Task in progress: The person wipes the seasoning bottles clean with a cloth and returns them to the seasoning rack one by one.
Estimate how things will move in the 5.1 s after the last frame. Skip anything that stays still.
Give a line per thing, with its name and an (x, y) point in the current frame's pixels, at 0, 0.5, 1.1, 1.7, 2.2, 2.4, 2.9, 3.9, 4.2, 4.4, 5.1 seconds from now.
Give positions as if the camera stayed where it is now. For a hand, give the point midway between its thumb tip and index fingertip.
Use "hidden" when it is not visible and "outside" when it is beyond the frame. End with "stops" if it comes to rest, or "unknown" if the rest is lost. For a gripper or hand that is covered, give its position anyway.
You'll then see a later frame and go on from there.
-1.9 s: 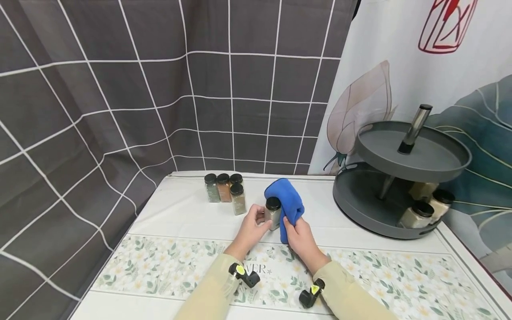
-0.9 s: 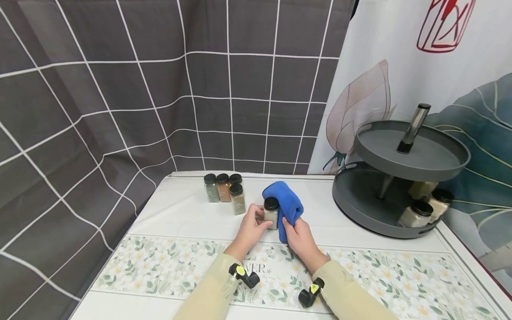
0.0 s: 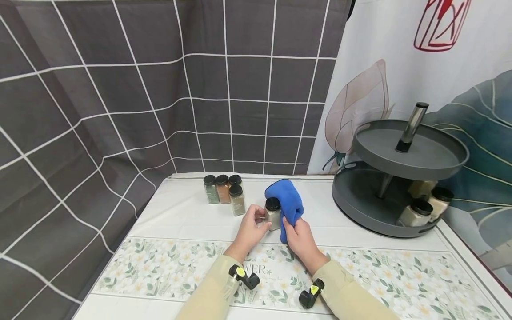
blue cleaning cloth: (288, 202) (286, 201) (290, 204) (285, 201) (285, 201) (287, 202) (284, 203) (286, 212) (286, 215) (289, 209) (294, 204)
black-lidded jar of pale seasoning: (273, 213) (272, 213) (273, 214) (270, 214) (271, 214) (271, 214) (269, 215) (258, 209) (262, 211) (261, 211) (269, 213)
left hand: (271, 219) (271, 218) (271, 216) (272, 216) (273, 220) (273, 222) (274, 221) (267, 210) (269, 210) (269, 210) (274, 214)
right hand: (289, 218) (290, 217) (290, 216) (289, 217) (289, 216) (288, 216) (287, 218) (290, 211) (291, 211) (293, 210) (303, 207)

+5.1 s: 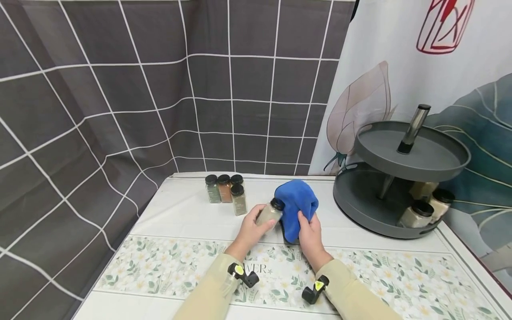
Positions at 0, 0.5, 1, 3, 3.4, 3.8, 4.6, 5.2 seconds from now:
blue cleaning cloth: (296, 204) (287, 204) (284, 208) (288, 216) (288, 227) stops
black-lidded jar of pale seasoning: (270, 212) (272, 218) (273, 222) (258, 203) (272, 210) (325, 189) (381, 207) (384, 209)
left hand: (276, 214) (279, 218) (281, 222) (263, 203) (276, 211) (281, 214) (274, 212) (272, 212)
right hand: (304, 207) (293, 211) (290, 210) (279, 225) (286, 202) (329, 189) (385, 201) (388, 199)

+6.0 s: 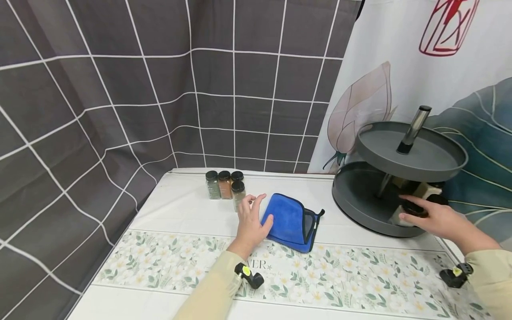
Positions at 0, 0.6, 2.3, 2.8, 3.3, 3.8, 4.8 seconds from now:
blue cleaning cloth: (291, 221) (291, 221) hidden (294, 204) (282, 204) (288, 207) (290, 209)
black-lidded jar of tan seasoning: (238, 195) (238, 196) (266, 215) (270, 218) stops
left hand: (271, 206) (246, 201) (270, 216) (274, 221) stops

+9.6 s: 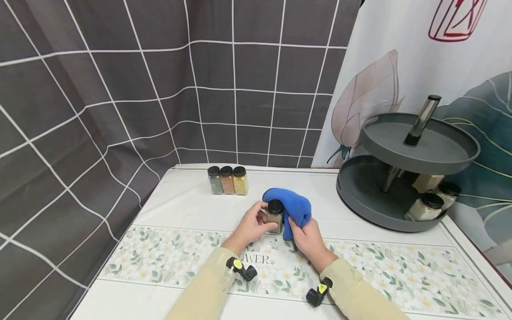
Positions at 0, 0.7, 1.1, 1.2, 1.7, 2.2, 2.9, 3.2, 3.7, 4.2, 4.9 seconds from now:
right hand: (292, 216) (293, 216) (293, 217) (293, 216) (294, 216) (294, 216) (292, 217) (293, 216) (292, 216) (293, 215) (303, 207)

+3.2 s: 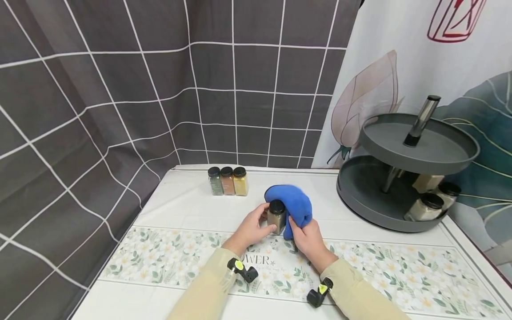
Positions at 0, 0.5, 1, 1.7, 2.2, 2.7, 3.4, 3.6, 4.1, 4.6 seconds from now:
blue cleaning cloth: (294, 205) (292, 204) (291, 203) (299, 204) (294, 210) (292, 214) (300, 197) (300, 179) (277, 178) (284, 191)
black-lidded jar of tan seasoning: (276, 216) (275, 214) (274, 213) (269, 208) (263, 206) (264, 208) (264, 192) (264, 187) (268, 206) (270, 203)
left hand: (277, 216) (278, 216) (278, 218) (277, 210) (273, 206) (272, 206) (270, 197) (271, 191) (273, 203) (273, 207)
right hand: (293, 217) (293, 217) (293, 216) (303, 208) (298, 211) (298, 211) (307, 197) (309, 181) (292, 186) (286, 190)

